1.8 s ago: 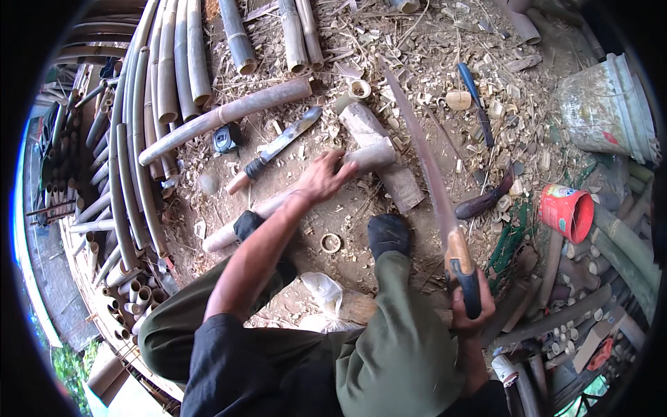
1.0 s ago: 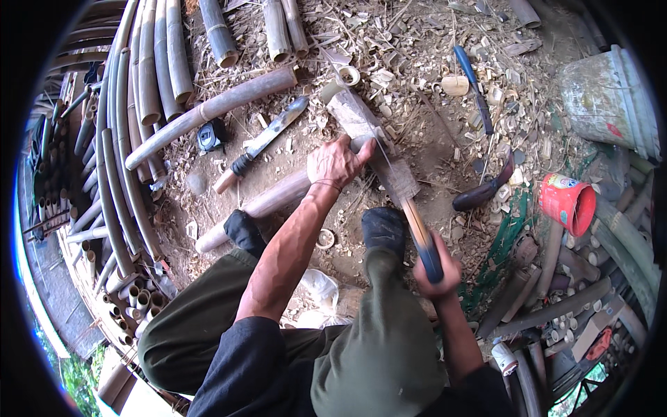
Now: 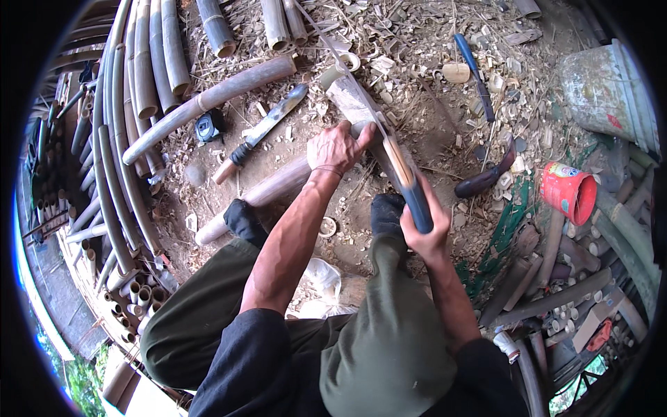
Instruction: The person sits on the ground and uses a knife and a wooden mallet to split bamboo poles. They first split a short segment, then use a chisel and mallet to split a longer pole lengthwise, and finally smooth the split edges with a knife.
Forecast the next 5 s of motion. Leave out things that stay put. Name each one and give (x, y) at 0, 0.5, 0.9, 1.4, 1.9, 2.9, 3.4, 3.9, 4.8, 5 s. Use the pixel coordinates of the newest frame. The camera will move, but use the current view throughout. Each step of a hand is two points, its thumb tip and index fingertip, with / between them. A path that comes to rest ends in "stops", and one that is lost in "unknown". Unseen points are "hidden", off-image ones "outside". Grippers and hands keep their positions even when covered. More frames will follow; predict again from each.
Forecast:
hand saw with orange and black handle: (375, 117) (377, 117) (376, 127) (551, 155) (525, 190) stops
brown bamboo pole: (289, 177) (289, 175) (286, 179) (284, 176) (306, 173) (300, 177) (300, 177) (300, 177) (280, 201) (278, 207)
large knife with wrapped wooden handle: (261, 131) (261, 131) (261, 131) (261, 131) (261, 131) (282, 176) (282, 176) (285, 173) (318, 143) (319, 137)
pale wooden club mallet: hidden hidden hidden hidden hidden (488, 251) (491, 213) (427, 159) (540, 168) (414, 173)
left hand: (369, 128)/(348, 138) (355, 120)/(349, 135) (349, 125)/(344, 137) (317, 175)/(294, 140) (332, 171)/(318, 145) (280, 187)/(260, 193) (278, 188)/(259, 194) (285, 184)/(263, 189) (304, 156)/(279, 158) (301, 151)/(283, 149)
right hand: (407, 208)/(418, 174) (408, 208)/(422, 176) (411, 222)/(424, 188) (527, 235)/(548, 221) (442, 283)/(452, 257) (475, 317)/(497, 266) (474, 291)/(489, 227) (432, 212)/(458, 150) (522, 179)/(555, 162) (433, 202)/(462, 158)

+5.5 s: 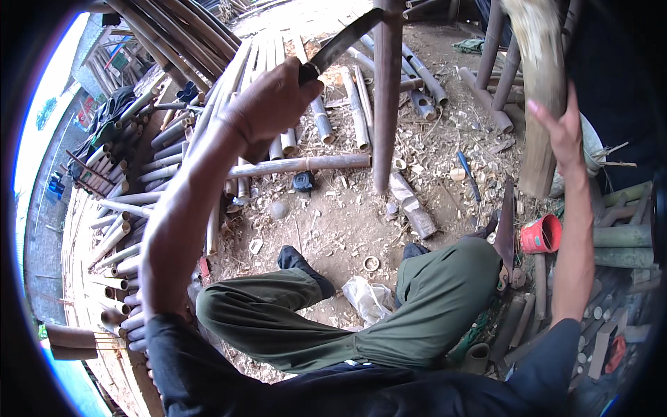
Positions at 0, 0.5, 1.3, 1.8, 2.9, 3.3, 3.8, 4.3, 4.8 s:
brown bamboo pole: (387, 89) (360, 104) (366, 96) (377, 88) (399, 218) (383, 214) (363, 227) stops
large knife with wrapped wooden handle: (321, 59) (334, 133) (345, 177) (351, 206) (381, 198) (378, 213) (358, 223) (360, 210) (364, 208)
pale wooden club mallet: (544, 89) outside (368, 117) (376, 170) (453, 239) (468, 275) (468, 281) (464, 285) (463, 286)
left hand: (320, 87)/(301, 89) (341, 161)/(325, 159) (347, 201)/(333, 196) (349, 227)/(339, 222) (392, 228)/(371, 217) (369, 236)/(360, 221) (351, 242)/(340, 227) (362, 233)/(346, 220) (361, 229)/(351, 216)

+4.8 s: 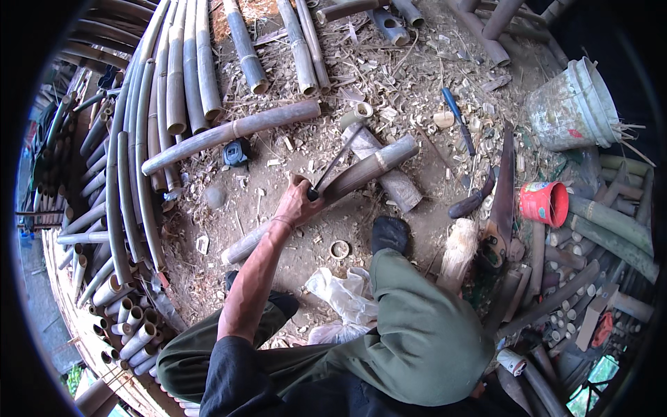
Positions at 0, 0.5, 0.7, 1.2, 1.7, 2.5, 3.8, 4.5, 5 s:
brown bamboo pole: (325, 196) (326, 204) (329, 204) (327, 209) (326, 210) (326, 210) (318, 216) (302, 60) (311, 54)
large knife with wrapped wooden handle: (322, 178) (328, 184) (320, 185) (321, 204) (320, 203) (321, 202) (322, 161) (249, 140) (256, 157)
pale wooden club mallet: (455, 261) (456, 258) (463, 258) (458, 252) (455, 250) (458, 178) (464, 157) hidden hidden
left hand: (323, 205)/(307, 188) (328, 208)/(312, 200) (324, 206)/(307, 204) (321, 222)/(301, 221) (314, 220)/(298, 215) (317, 220)/(299, 215) (319, 172)/(289, 174) (276, 170)/(246, 176) (268, 200)/(239, 200)
right hand: (439, 292)/(461, 276) (437, 292)/(460, 274) (438, 297)/(461, 277) (436, 289)/(460, 267) (434, 287)/(456, 265) (435, 218)/(472, 179) (456, 200)/(491, 153) unknown

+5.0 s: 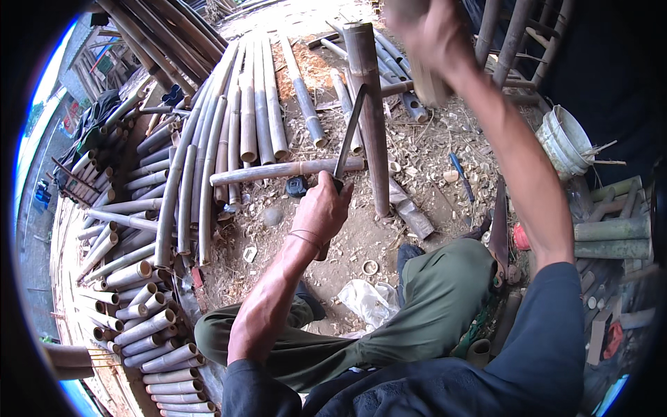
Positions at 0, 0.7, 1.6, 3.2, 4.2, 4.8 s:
brown bamboo pole: (373, 120) (370, 113) (360, 118) (268, 192) (274, 172) (267, 187)
large knife with wrapped wooden handle: (341, 165) (352, 199) (351, 233) (343, 240) (361, 239) (353, 246)
pale wooden club mallet: (419, 47) (362, 147) (366, 188) (439, 238) stops
left hand: (344, 187)/(322, 189) (351, 220)/(334, 218) (356, 249)/(340, 247) (262, 173)/(255, 176) (289, 171)/(283, 162) (268, 169)/(255, 178)
right hand: (385, 48)/(400, 3) (388, 184)/(376, 137) (391, 218)/(385, 178) (353, 247)/(360, 242) (377, 246)/(388, 241) (364, 258)/(373, 251)

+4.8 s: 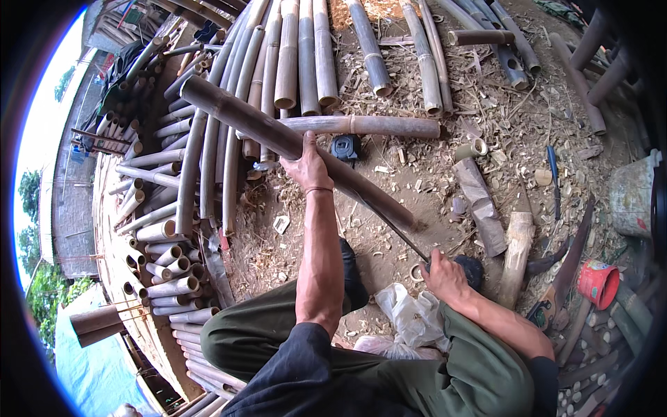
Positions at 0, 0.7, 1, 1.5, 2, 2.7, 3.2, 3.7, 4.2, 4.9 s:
brown bamboo pole: (307, 154) (324, 142) (324, 138) (437, 232) (410, 262) (590, 245) (455, 220) (451, 221) (439, 225) (445, 229)
large knife with wrapped wooden handle: (413, 247) (414, 245) (422, 256) (447, 232) (443, 230) (428, 240) (414, 230) (502, 298) (520, 249) (528, 277)
left hand: (309, 131)/(292, 139) (330, 137)/(324, 133) (359, 147)/(341, 135) (324, 133)/(289, 79) (307, 205)/(279, 143) (550, 110)/(518, 39) (474, 206)/(472, 190) (452, 215)/(446, 207) (438, 226)/(433, 215) (336, 97)/(341, 86)
right hand: (421, 267)/(435, 259) (422, 262)/(434, 254) (433, 272)/(446, 264) (446, 254)/(458, 244) (451, 250)/(454, 244) (427, 263)/(434, 253) (423, 267)/(423, 262) (504, 315)/(512, 297) (516, 277)/(529, 263) (515, 301)/(528, 297)

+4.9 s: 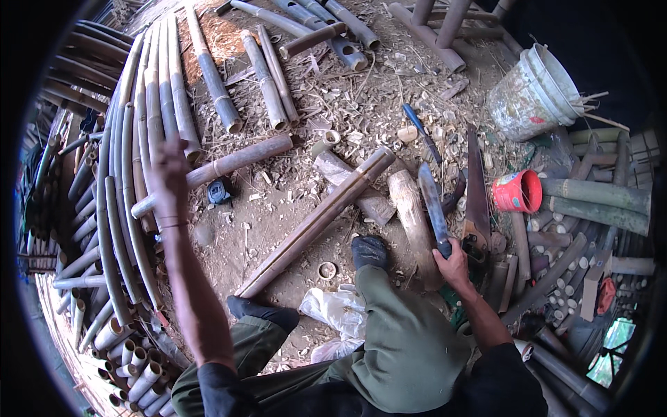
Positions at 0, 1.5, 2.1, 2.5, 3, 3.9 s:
pale wooden club mallet: (415, 227) (415, 227) (422, 217) (509, 227) (426, 196) (435, 144)
blue-handled chisel: (424, 132) (416, 155) (377, 208) (373, 203) (363, 199) (311, 159)
left hand: (187, 151)/(188, 139) (374, 188)/(351, 177) (412, 217)/(402, 212) (403, 211)/(395, 205) (388, 205)/(378, 198) (326, 147)/(318, 145)
right hand: (437, 252)/(449, 242) (425, 178)/(423, 174) (423, 258)/(444, 231) (449, 276)/(456, 236) (427, 264)/(446, 219) (438, 191)/(442, 159)

